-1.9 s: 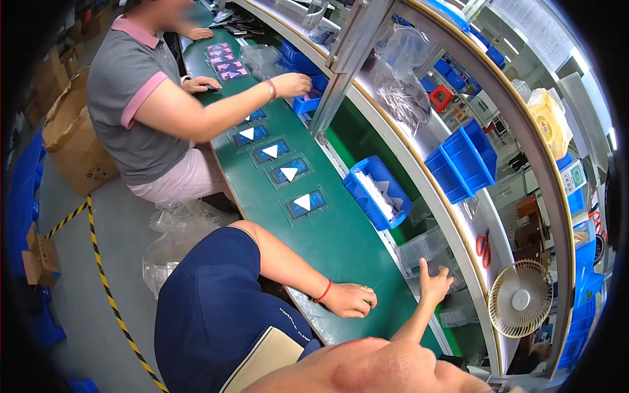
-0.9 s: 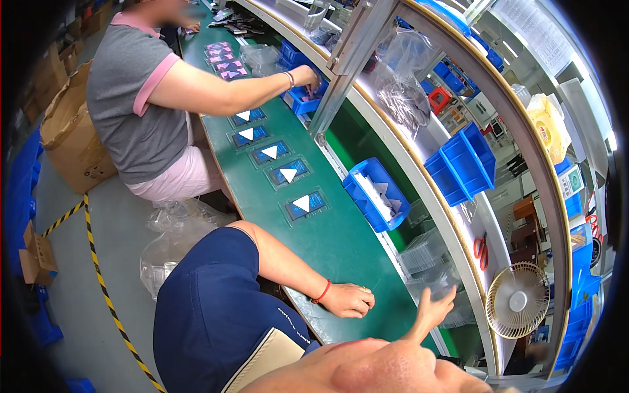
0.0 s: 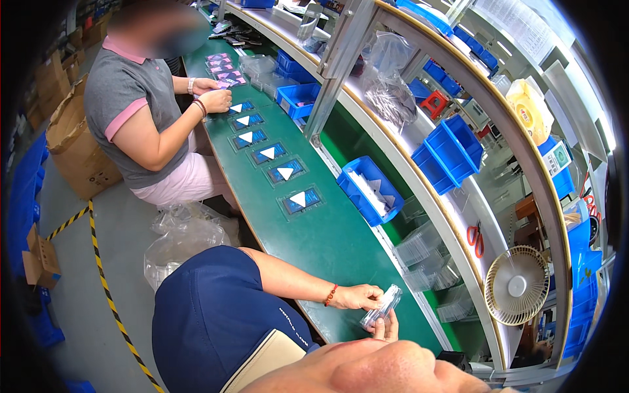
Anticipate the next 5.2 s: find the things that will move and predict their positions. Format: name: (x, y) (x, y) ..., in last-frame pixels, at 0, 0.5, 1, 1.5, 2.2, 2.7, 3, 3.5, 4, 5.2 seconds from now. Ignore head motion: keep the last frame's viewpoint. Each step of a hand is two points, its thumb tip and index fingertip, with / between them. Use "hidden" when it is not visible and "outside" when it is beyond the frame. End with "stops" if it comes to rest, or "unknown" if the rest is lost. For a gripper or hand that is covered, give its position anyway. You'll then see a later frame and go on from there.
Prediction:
left hand: (382, 306)/(374, 308) (381, 300)/(374, 303) (376, 304)/(371, 303) (373, 311)/(366, 309) (374, 305)/(365, 305) (374, 304)/(364, 306) (375, 304)/(365, 304) (368, 302)/(362, 301) (358, 309)/(364, 303) (368, 275)/(367, 277)
right hand: (378, 319)/(391, 310) (401, 361)/(417, 366) (361, 308)/(388, 297) (367, 315)/(382, 302) (376, 315)/(396, 309) (367, 313)/(389, 302) (371, 313)/(388, 302) (388, 311)/(410, 309) (414, 266)/(435, 269) (357, 289)/(369, 283)

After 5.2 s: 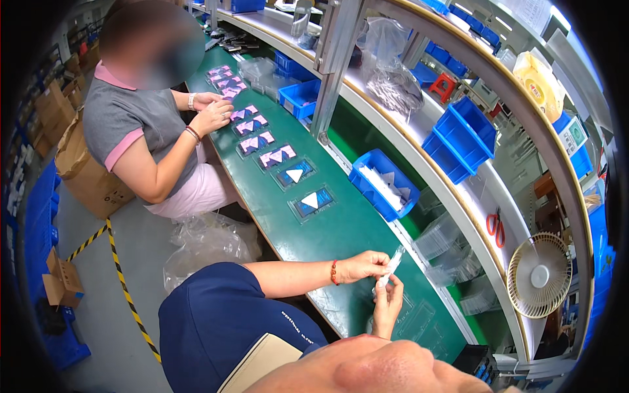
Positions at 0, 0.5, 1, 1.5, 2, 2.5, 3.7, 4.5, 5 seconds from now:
clear plastic tray: (390, 268) (374, 247) (369, 260) stops
clear plastic tray: hidden (386, 270) (379, 272) (381, 287) stops
left hand: (388, 270)/(387, 272) (371, 242)/(374, 243) (346, 230)/(342, 234) (356, 255)/(363, 244) (347, 237)/(354, 229) (353, 244)/(357, 238) (358, 252)/(360, 247) (358, 249)/(359, 245) (357, 246)/(357, 244)
right hand: (378, 284)/(389, 277) (367, 282)/(392, 281) (345, 274)/(374, 268) (436, 347)/(445, 357) (462, 387)/(468, 390) outside outside outside (488, 374)/(492, 381)

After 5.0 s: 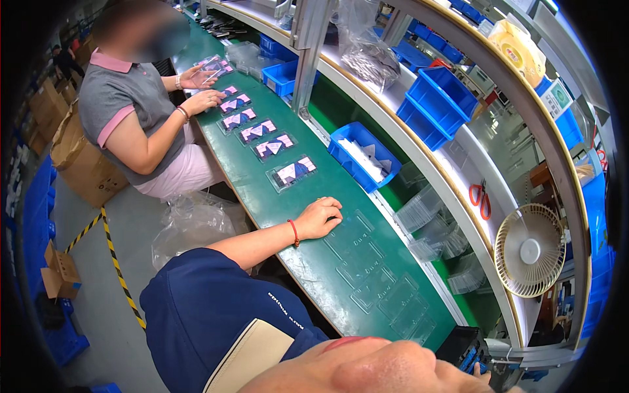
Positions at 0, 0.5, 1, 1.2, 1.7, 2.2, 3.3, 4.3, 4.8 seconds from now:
left hand: (338, 222)/(338, 220) (336, 223)/(336, 220) (330, 213)/(331, 211) (329, 214)/(330, 213) (330, 216)/(332, 214) (354, 267)/(363, 257) (315, 252)/(328, 240) (337, 271)/(344, 258) (340, 282)/(350, 276)
right hand: (478, 364)/(482, 372) (474, 365)/(483, 373) (471, 355)/(479, 365) (469, 356)/(475, 368) (466, 346)/(477, 358) (460, 313)/(462, 318) (350, 229)/(367, 222) (358, 274)/(367, 268) (382, 287)/(399, 274)

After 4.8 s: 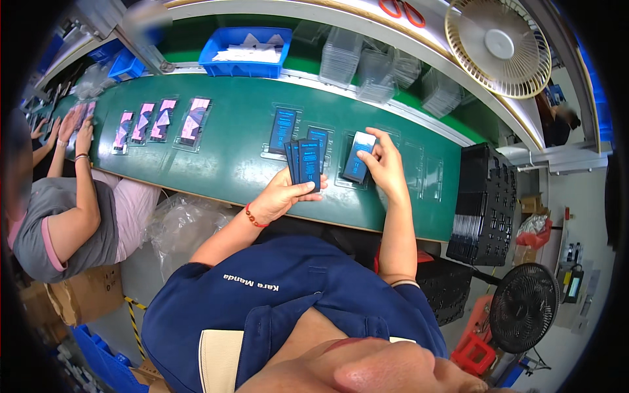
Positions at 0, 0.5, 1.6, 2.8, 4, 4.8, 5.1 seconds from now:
blue and black phone battery: (359, 157) (294, 157) stops
blue and black phone battery: (310, 165) (358, 157) (333, 142) stops
blue and black phone battery: hidden (319, 162) (406, 166) (364, 160) stops
blue and black phone battery: hidden (306, 162) (344, 162) (395, 168) stops
bunch of white triangular pieces: hidden hidden hidden (250, 55) (244, 58) (229, 140) (230, 142)
left hand: (313, 183)/(320, 168) (330, 185)/(331, 162) (350, 182)/(348, 146) (271, 63)/(268, 48) (237, 50)/(238, 45) (229, 136)/(224, 123) (232, 137)/(226, 126)
right hand: (360, 155)/(367, 132) (351, 162)/(368, 130) (387, 169)/(405, 160) (394, 165)/(407, 156) (342, 122)/(349, 110) (242, 128)/(240, 123) (265, 131)/(267, 127)

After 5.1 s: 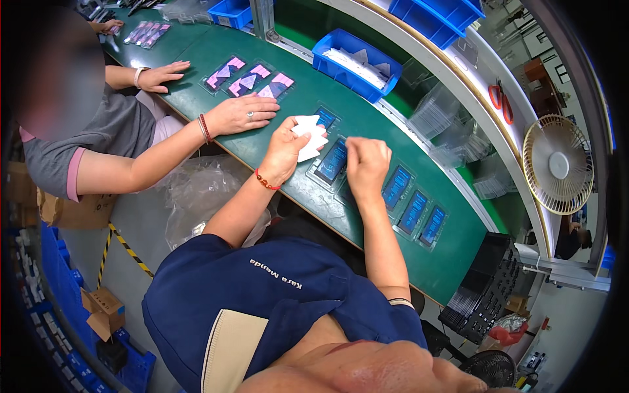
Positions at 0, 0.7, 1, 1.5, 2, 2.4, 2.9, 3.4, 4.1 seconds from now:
bunch of white triangular pieces: (309, 138) (334, 160) (360, 191) (371, 209) (372, 212) (379, 102) hidden hidden hidden
white triangular piece: hidden (354, 178) (347, 176) (335, 172) stops
white triangular piece: hidden hidden (362, 174) (379, 187) (378, 178) stops
white triangular piece: hidden hidden hidden hidden (397, 207) (440, 225) hidden hidden hidden
left hand: (313, 134)/(311, 121) (338, 158)/(343, 143) (365, 190)/(375, 163) (376, 208)/(390, 178) (383, 209)/(392, 189) (379, 101)/(390, 85) (358, 113)/(356, 91) (241, 41)/(236, 35) outside
right hand: (347, 145)/(351, 142) (357, 193)/(366, 187) (382, 179)/(382, 175) (399, 197)/(399, 196) (381, 209)/(386, 205) (428, 231)/(434, 231) (396, 236)/(417, 208) (373, 220)/(399, 194) (415, 218)/(428, 211)

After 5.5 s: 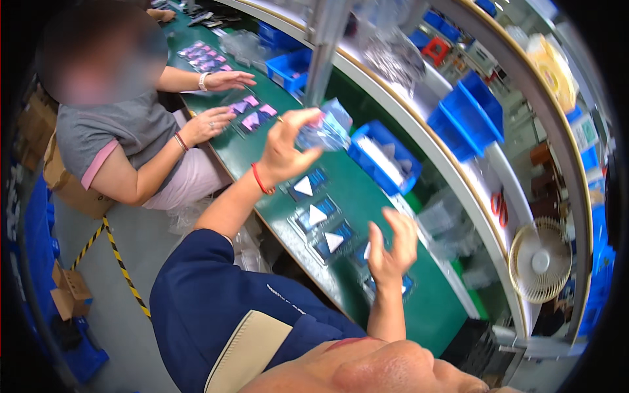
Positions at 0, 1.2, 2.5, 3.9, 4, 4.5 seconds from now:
clear bag of pink and purple pieces: (325, 128) (374, 230) (378, 237) (392, 241) (393, 241) (379, 227)
left hand: (320, 145)/(315, 111) (371, 244)/(381, 231) (376, 225)/(377, 224) (377, 246)/(396, 226) (378, 248)/(400, 227) (386, 244)/(408, 216)
right hand: (374, 225)/(386, 213) (380, 243)/(383, 245) (383, 247)/(387, 250) (419, 249)/(420, 245) (418, 250)/(422, 241) (398, 247)/(393, 229)

